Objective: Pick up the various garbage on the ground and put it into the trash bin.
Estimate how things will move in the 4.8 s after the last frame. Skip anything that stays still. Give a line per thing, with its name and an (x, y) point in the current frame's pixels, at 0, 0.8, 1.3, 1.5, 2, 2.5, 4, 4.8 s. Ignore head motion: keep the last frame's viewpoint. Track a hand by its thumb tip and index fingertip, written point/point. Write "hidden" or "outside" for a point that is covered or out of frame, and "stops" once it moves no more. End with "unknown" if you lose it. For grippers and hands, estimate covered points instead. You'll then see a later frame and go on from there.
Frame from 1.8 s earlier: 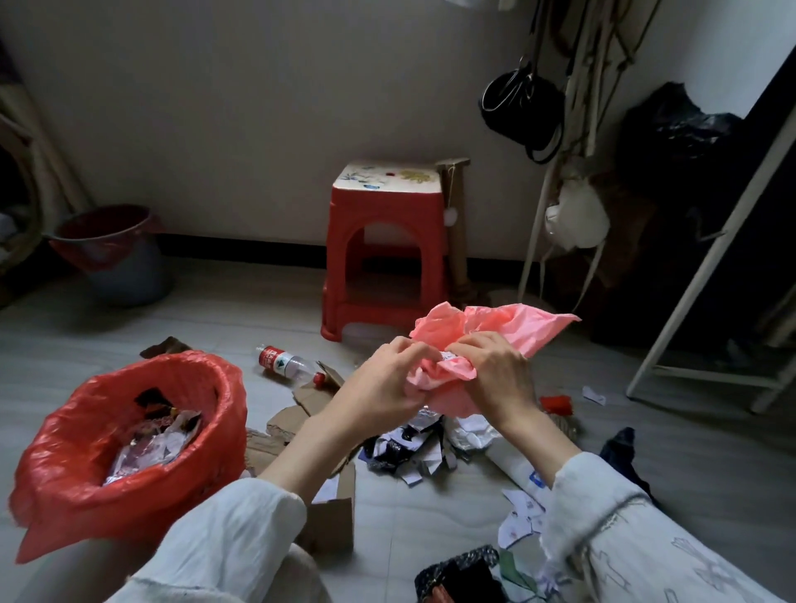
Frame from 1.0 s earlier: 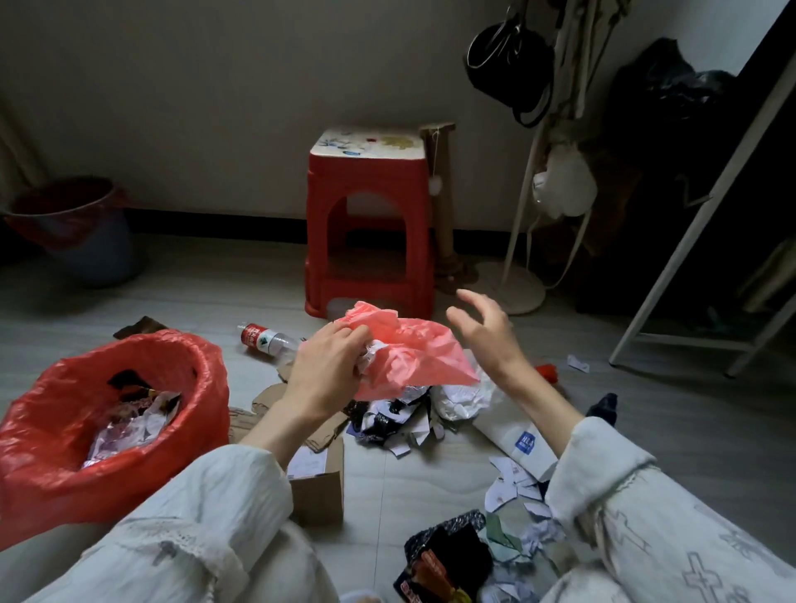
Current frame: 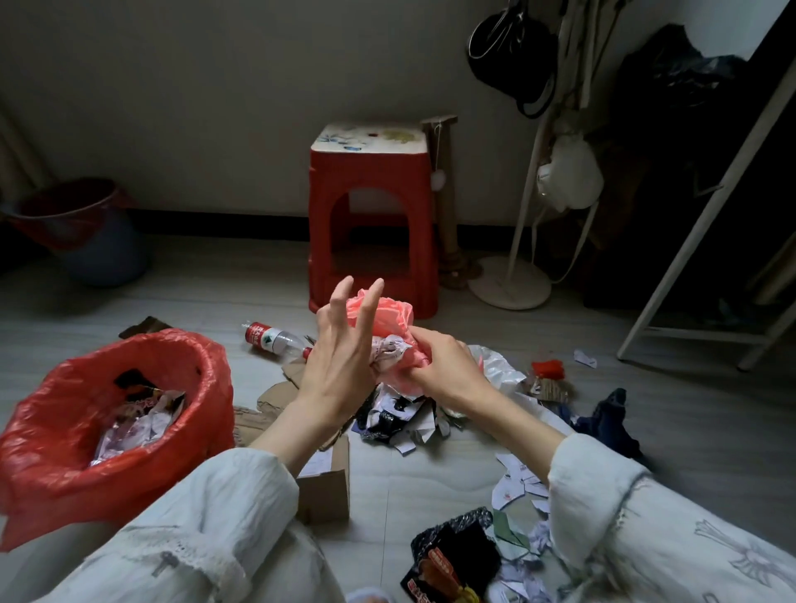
pink plastic bag: (388, 336) (407, 323) (405, 323) (384, 329) (231, 331) (110, 391) (143, 441) (143, 441)
left hand: (379, 363)/(378, 285) (394, 324)/(375, 319) (434, 346)/(398, 306) (396, 348)/(372, 309) (193, 330)/(182, 311) (145, 417)/(139, 396) (157, 364)/(175, 349) (413, 538)/(418, 517)
right hand: (403, 363)/(396, 353) (432, 323)/(423, 304) (452, 297)/(411, 328) (431, 295)/(385, 331) (289, 305)/(270, 329) (193, 390)/(201, 356) (233, 363)/(231, 332) (462, 537)/(464, 504)

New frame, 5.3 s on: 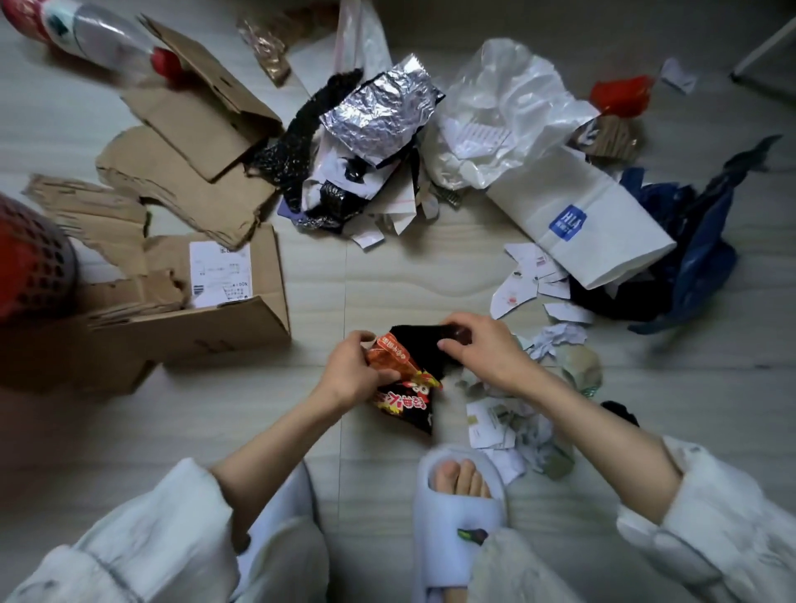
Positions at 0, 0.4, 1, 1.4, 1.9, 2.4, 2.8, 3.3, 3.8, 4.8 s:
black and orange snack wrapper: (405, 377) (351, 346) (349, 332) (232, 172) outside outside outside stops
black bubble wrap strip: (448, 336) (413, 325) (412, 297) (366, 147) outside outside stops
green and white paper scraps: (431, 355) (431, 355) (431, 355) (431, 355) (431, 355) (431, 355) (431, 355) (431, 355) (432, 329) (386, 319)
torn white paper pieces: (530, 280) (530, 280) (530, 280) (530, 280) (530, 280) (530, 280) (530, 280) (530, 280) (530, 280) (449, 314)
left hand: (397, 377)/(376, 341) (339, 353)/(331, 335) (330, 337)/(327, 320) (168, 197)/(165, 160) outside outside outside (404, 346)/(425, 304) (393, 344)/(408, 343) (333, 332)/(353, 308)
right hand: (438, 340)/(436, 327) (410, 360)/(406, 309) (435, 296)/(435, 288) (378, 141)/(379, 129) outside outside (71, 171)/(86, 162) (492, 332)/(499, 296) (483, 324)/(492, 274) (443, 330)/(472, 276)

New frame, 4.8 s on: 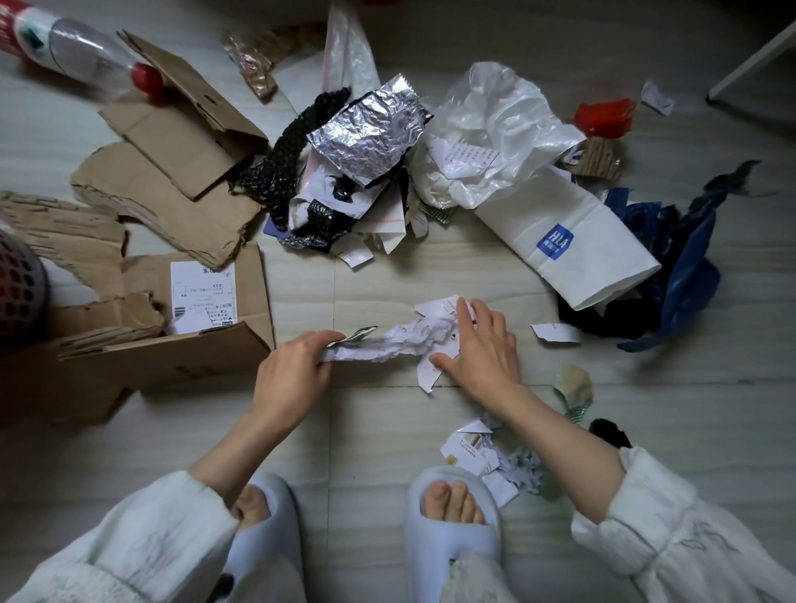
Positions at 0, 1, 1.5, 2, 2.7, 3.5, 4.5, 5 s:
green and white paper scraps: (376, 342) (404, 356) (398, 357) (317, 255) outside outside stops
torn white paper pieces: (439, 333) (481, 342) (474, 341) (439, 253) outside outside stops
crumpled white paper scraps: (483, 450) (483, 450) (483, 450) (483, 450) (483, 450) (483, 450) (477, 382) (453, 377)
beige and green striped scraps: (573, 393) (573, 393) (573, 393) (573, 393) (573, 393) (573, 393) (545, 383) (572, 418)
left hand: (321, 354)/(341, 328) (344, 373)/(365, 350) (341, 368)/(360, 345) (269, 287)/(272, 246) outside outside (424, 420)/(436, 401) (410, 400)/(437, 376)
right hand: (433, 350)/(461, 294) (497, 350)/(501, 326) (493, 344)/(496, 341) (430, 249)/(427, 255) outside (92, 182)/(127, 208) (551, 431)/(545, 400) (581, 440)/(585, 426)

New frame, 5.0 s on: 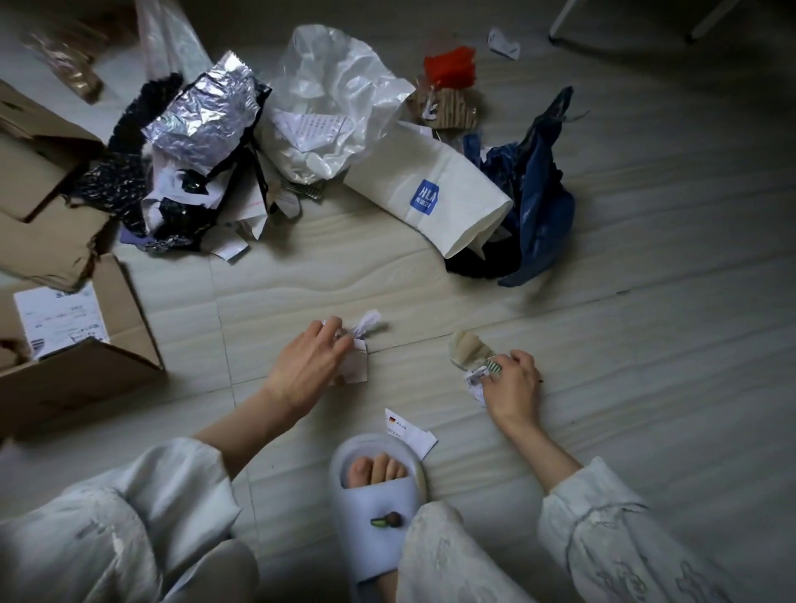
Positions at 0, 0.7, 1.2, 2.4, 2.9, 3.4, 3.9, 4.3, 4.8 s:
crumpled white paper scraps: (353, 348) (197, 304) outside outside stops
beige and green striped scraps: (475, 361) (302, 281) outside outside outside hidden hidden hidden hidden
left hand: (316, 380)/(336, 350) (170, 322)/(171, 308) outside outside outside (18, 253)/(59, 188) (279, 394)/(303, 346) (254, 411)/(293, 358) (253, 404)/(293, 356)
right hand: (486, 378)/(490, 365) (313, 274)/(304, 259) outside outside outside (157, 207)/(142, 143) (398, 386)/(392, 378) (386, 414)/(391, 396) (388, 404)/(398, 388)

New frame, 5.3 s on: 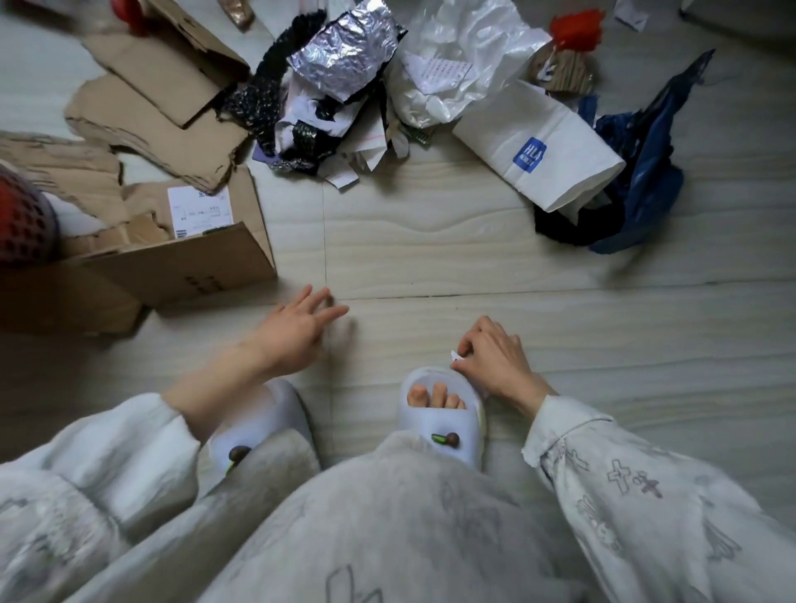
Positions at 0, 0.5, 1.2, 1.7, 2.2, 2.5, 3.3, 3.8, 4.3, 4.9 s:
small white paper slip: (458, 359) (458, 331) (334, 211) (319, 181) (338, 183) (322, 179) outside hidden hidden hidden
silver foil sheet: (347, 48) (347, 48) (342, 46) (379, 98) (387, 99) (392, 90) outside outside outside outside
left hand: (318, 328)/(345, 298) (325, 318)/(344, 289) (314, 213)/(324, 203) (310, 182)/(320, 181) (324, 200)/(331, 188) (318, 175)/(322, 161) outside outside outside outside
right hand: (452, 356)/(458, 351) (469, 296)/(472, 295) (321, 102)/(334, 33) (390, 118)/(362, 97) (410, 141)/(384, 116) (410, 133)/(383, 97) outside outside outside outside

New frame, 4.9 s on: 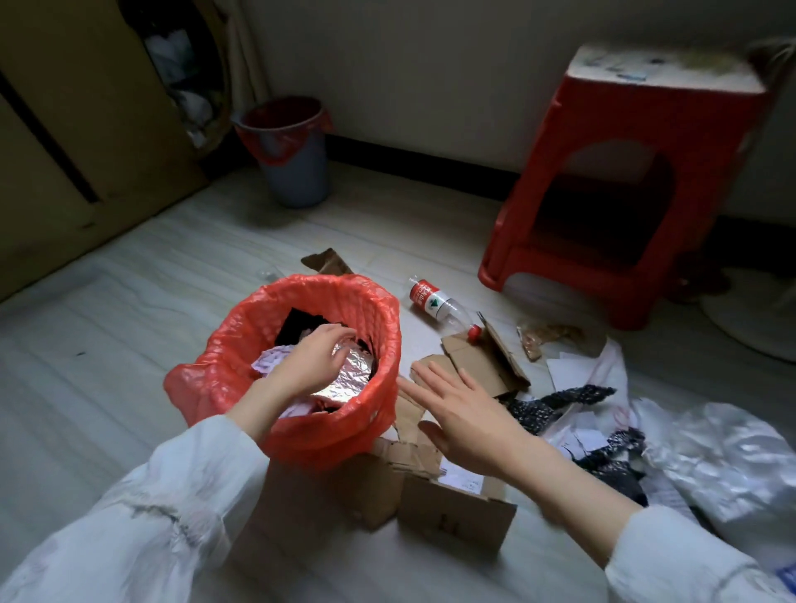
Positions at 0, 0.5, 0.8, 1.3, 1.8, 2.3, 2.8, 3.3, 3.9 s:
torn black bubble mailer piece with label: (585, 461) (585, 461) (585, 461) (593, 449) (600, 448) (600, 453) (616, 471) (622, 471) (530, 300)
printed white label scrap: (679, 508) (679, 508) (679, 508) (679, 508) (679, 508) (664, 523) (664, 554) (673, 551) (565, 371)
left hand: (348, 344)/(356, 327) (524, 447)/(537, 436) (554, 473)/(561, 439) (562, 465)/(561, 440) (546, 459)/(546, 433) (549, 462)/(549, 439) (561, 480)/(564, 461) (566, 477)/(567, 455) (492, 301)/(489, 288)
right hand: (420, 417)/(397, 367) (597, 507)/(583, 467) (593, 499)/(604, 449) (637, 552)/(619, 515) (641, 523)/(630, 519) (676, 553)/(661, 528) (679, 600)/(676, 587) (694, 571)/(685, 558) (561, 385)/(560, 398)

